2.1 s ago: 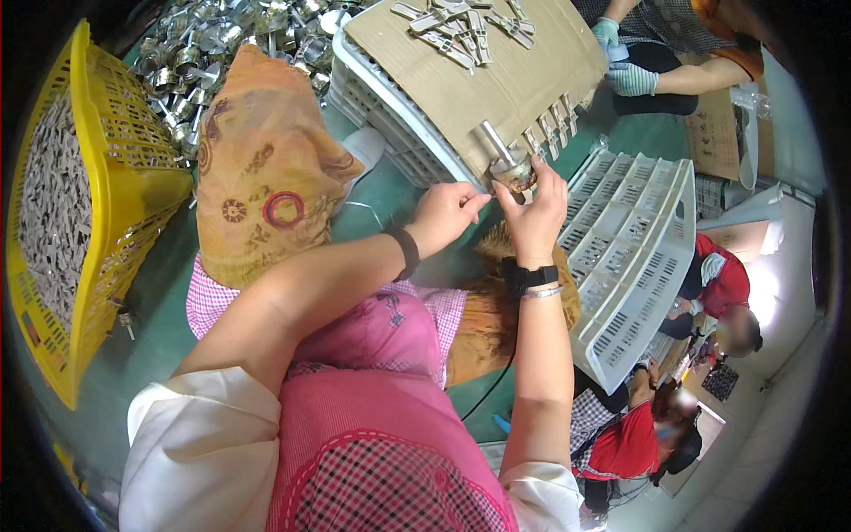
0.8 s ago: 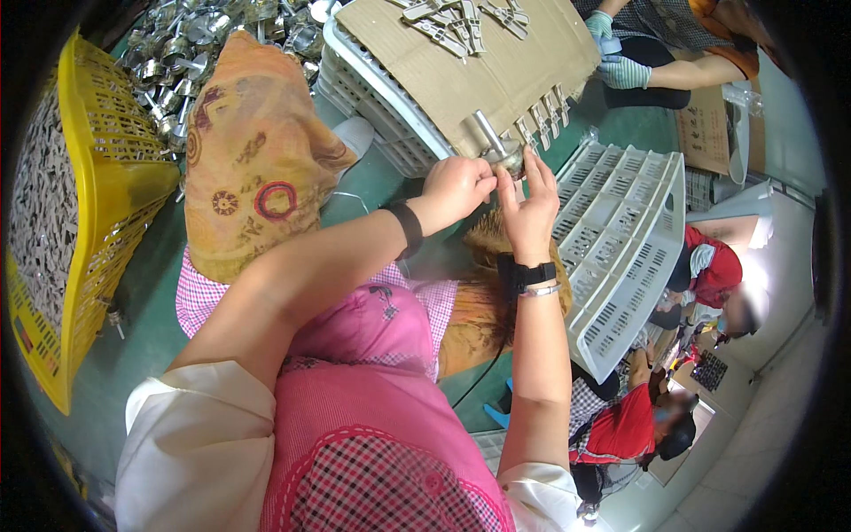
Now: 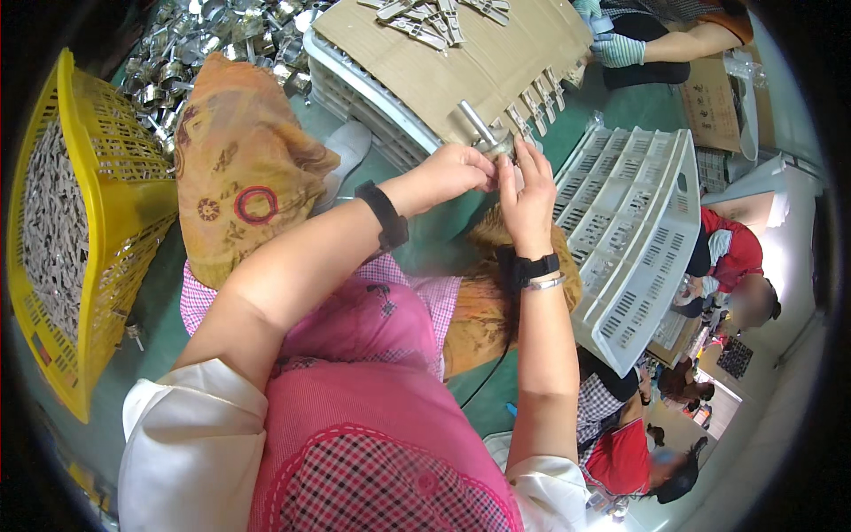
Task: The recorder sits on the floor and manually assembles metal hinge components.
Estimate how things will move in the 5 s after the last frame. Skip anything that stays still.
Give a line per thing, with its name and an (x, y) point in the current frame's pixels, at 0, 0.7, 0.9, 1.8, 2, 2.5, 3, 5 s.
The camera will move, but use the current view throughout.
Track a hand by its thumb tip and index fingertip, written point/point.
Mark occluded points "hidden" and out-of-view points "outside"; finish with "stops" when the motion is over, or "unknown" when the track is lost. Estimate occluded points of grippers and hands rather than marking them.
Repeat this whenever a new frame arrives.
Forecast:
metal cylinder fixture with stem: (495, 145) (492, 154) (493, 154) (503, 145) (505, 146) (507, 142) (519, 137) (539, 109)
left hand: (483, 179)/(496, 175) (478, 168)/(499, 121) (475, 171)/(491, 125) (488, 161)/(508, 124) (489, 160)/(507, 127) (498, 155)/(505, 125) (519, 146)/(511, 117) (545, 119)/(528, 98)
right hand: (506, 160)/(522, 139) (486, 181)/(516, 144) (490, 179)/(514, 146) (509, 170)/(521, 134) (510, 172)/(521, 135) (514, 165)/(521, 131) (506, 162)/(531, 122) (539, 134)/(555, 96)

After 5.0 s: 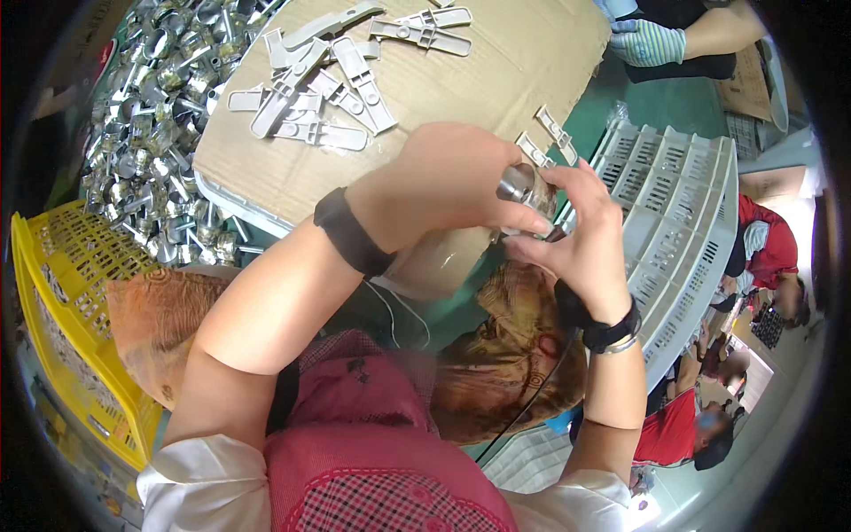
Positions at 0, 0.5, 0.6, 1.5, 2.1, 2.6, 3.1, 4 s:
metal cylinder fixture with stem: (527, 197) (539, 177) (539, 176) (564, 144) (549, 173) (538, 181) (534, 191) (540, 175)
gray plastic lever piece: hidden (557, 178) (556, 176) (572, 134) (558, 155) (548, 176) (547, 194) (538, 195)
gray plastic lever piece: (536, 153) (536, 153) (536, 153) (536, 153) (536, 153) (536, 153) (536, 153) (560, 177)
left hand: (531, 224)/(512, 174) (547, 189)/(526, 146) (547, 190)/(526, 147) (564, 169)/(537, 102) (528, 203)/(522, 117) (519, 209)/(509, 161) (503, 166)/(501, 163) (515, 149)/(500, 144)
right hand: (526, 233)/(551, 173) (537, 213)/(565, 135) (534, 213)/(564, 141) (560, 179)/(581, 123) (532, 202)/(573, 160) (534, 225)/(568, 163) (530, 225)/(556, 162) (540, 206)/(549, 159)

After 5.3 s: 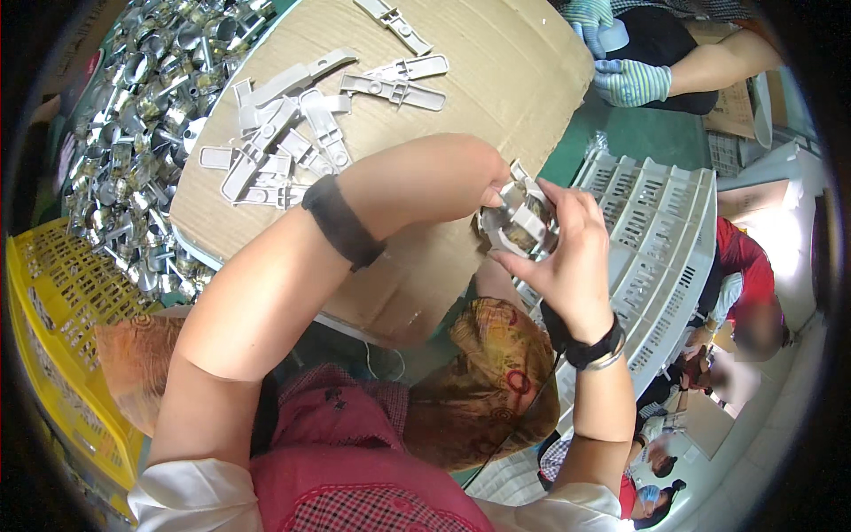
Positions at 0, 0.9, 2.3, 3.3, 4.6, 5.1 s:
metal cylinder fixture with stem: (520, 219) (538, 195) (555, 165) (559, 136) (414, 345) (423, 332)
gray plastic lever piece: (525, 181) (551, 215) hidden hidden hidden hidden
left hand: (493, 203)/(486, 198) (514, 179)/(500, 165) (570, 160)/(555, 123) (568, 112)/(543, 85) (407, 364)/(389, 319) (426, 336)/(395, 302)
right hand: (511, 252)/(545, 189) (540, 226)/(545, 167) (569, 138)/(562, 151) (555, 167)/(576, 128) (398, 370)/(430, 335) (407, 369)/(433, 303)

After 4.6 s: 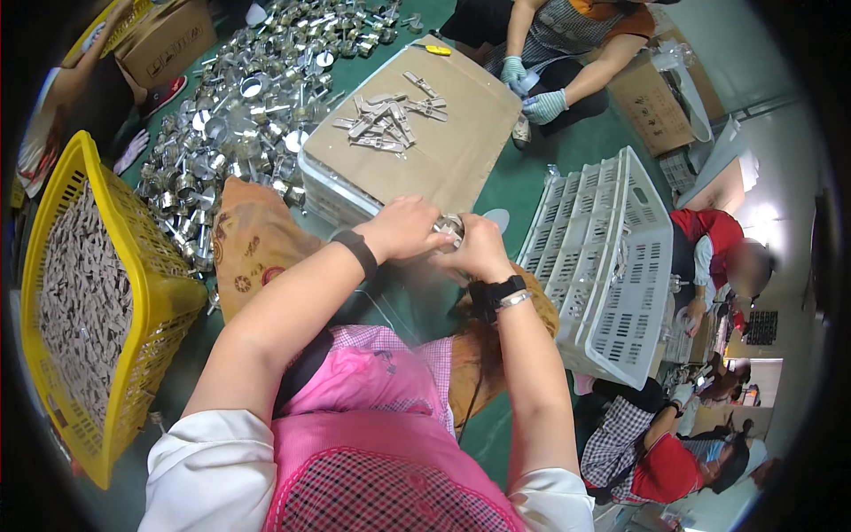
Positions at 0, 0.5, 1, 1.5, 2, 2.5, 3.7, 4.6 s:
metal cylinder fixture with stem: (448, 233) (452, 228) (457, 222) (456, 224) (477, 201) (486, 178) (502, 145) (489, 177)
left hand: (446, 240)/(430, 220) (455, 218)/(432, 218) (462, 205)/(436, 213) (463, 204)/(433, 213) (475, 174)/(457, 175) (474, 159)/(463, 164) (492, 132)/(487, 131) (475, 164)/(473, 161)
right hand: (439, 258)/(457, 232) (446, 248)/(455, 219) (490, 241)/(492, 211) (483, 232)/(488, 213) (491, 203)/(483, 201) (516, 180)/(523, 164) (507, 172)/(506, 180) (494, 214)/(500, 199)

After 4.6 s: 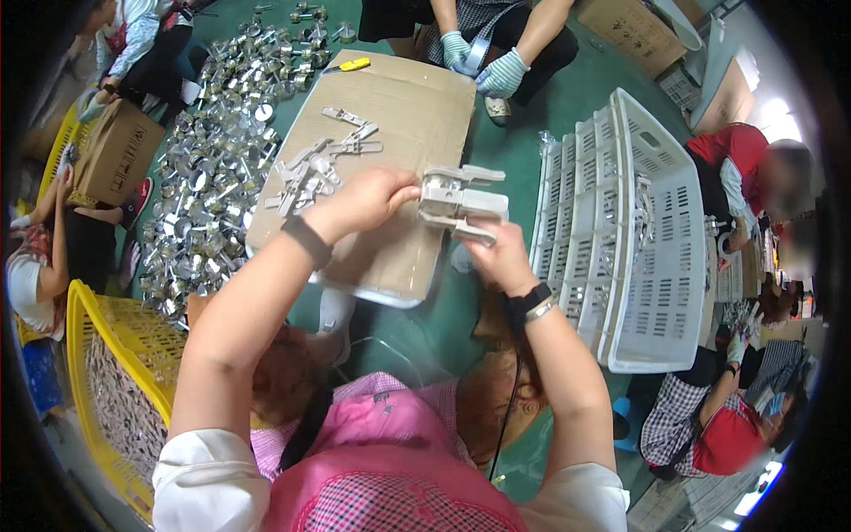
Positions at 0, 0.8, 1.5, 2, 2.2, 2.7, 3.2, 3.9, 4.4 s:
metal cylinder fixture with stem: (443, 198) (439, 279) (423, 274) (433, 250) (440, 238) (444, 222) (459, 197) (457, 169) (456, 166)
left hand: (417, 192)/(417, 186) (408, 278)/(405, 269) (400, 271)/(390, 269) (412, 238)/(405, 229) (415, 227)/(406, 223) (419, 209)/(410, 223) (431, 184)/(421, 193) (433, 160)/(423, 165) (434, 155)/(423, 161)
right hand: (462, 239)/(465, 219) (451, 318)/(454, 302) (446, 315)/(446, 302) (457, 285)/(453, 287) (478, 251)/(469, 263) (484, 211)/(486, 193) (487, 194)/(481, 192) (490, 158)/(495, 135) (485, 154)/(479, 152)

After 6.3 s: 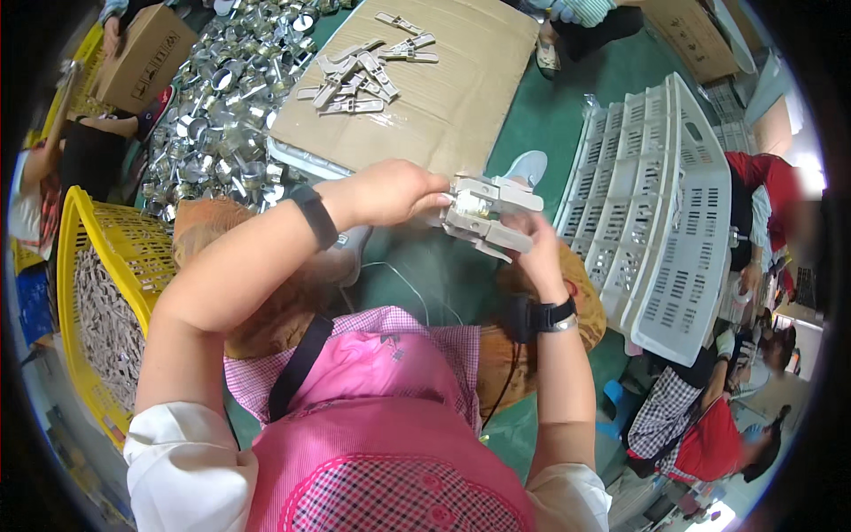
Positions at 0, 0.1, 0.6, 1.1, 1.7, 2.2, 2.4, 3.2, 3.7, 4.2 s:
metal cylinder fixture with stem: (471, 209) (472, 209) (474, 209) (489, 172) (495, 156) (481, 179) (479, 186) (608, 186) (691, 331) (717, 398)
left hand: (445, 202)/(434, 195) (446, 197)/(434, 193) (441, 197)/(433, 192) (462, 156)/(453, 158) (466, 142)/(461, 151) (459, 163)/(447, 172) (455, 170)/(445, 179) (594, 242)/(608, 230) (479, 357)/(473, 342) (484, 425)/(513, 407)
right hand: (506, 219)/(511, 205) (509, 210)/(522, 182) (511, 198)/(508, 194) (514, 174)/(521, 155) (530, 150)/(527, 140) (528, 151)/(519, 144) (529, 154)/(519, 145) (605, 236)/(579, 230) (678, 400)/(637, 355) (714, 441)/(661, 442)

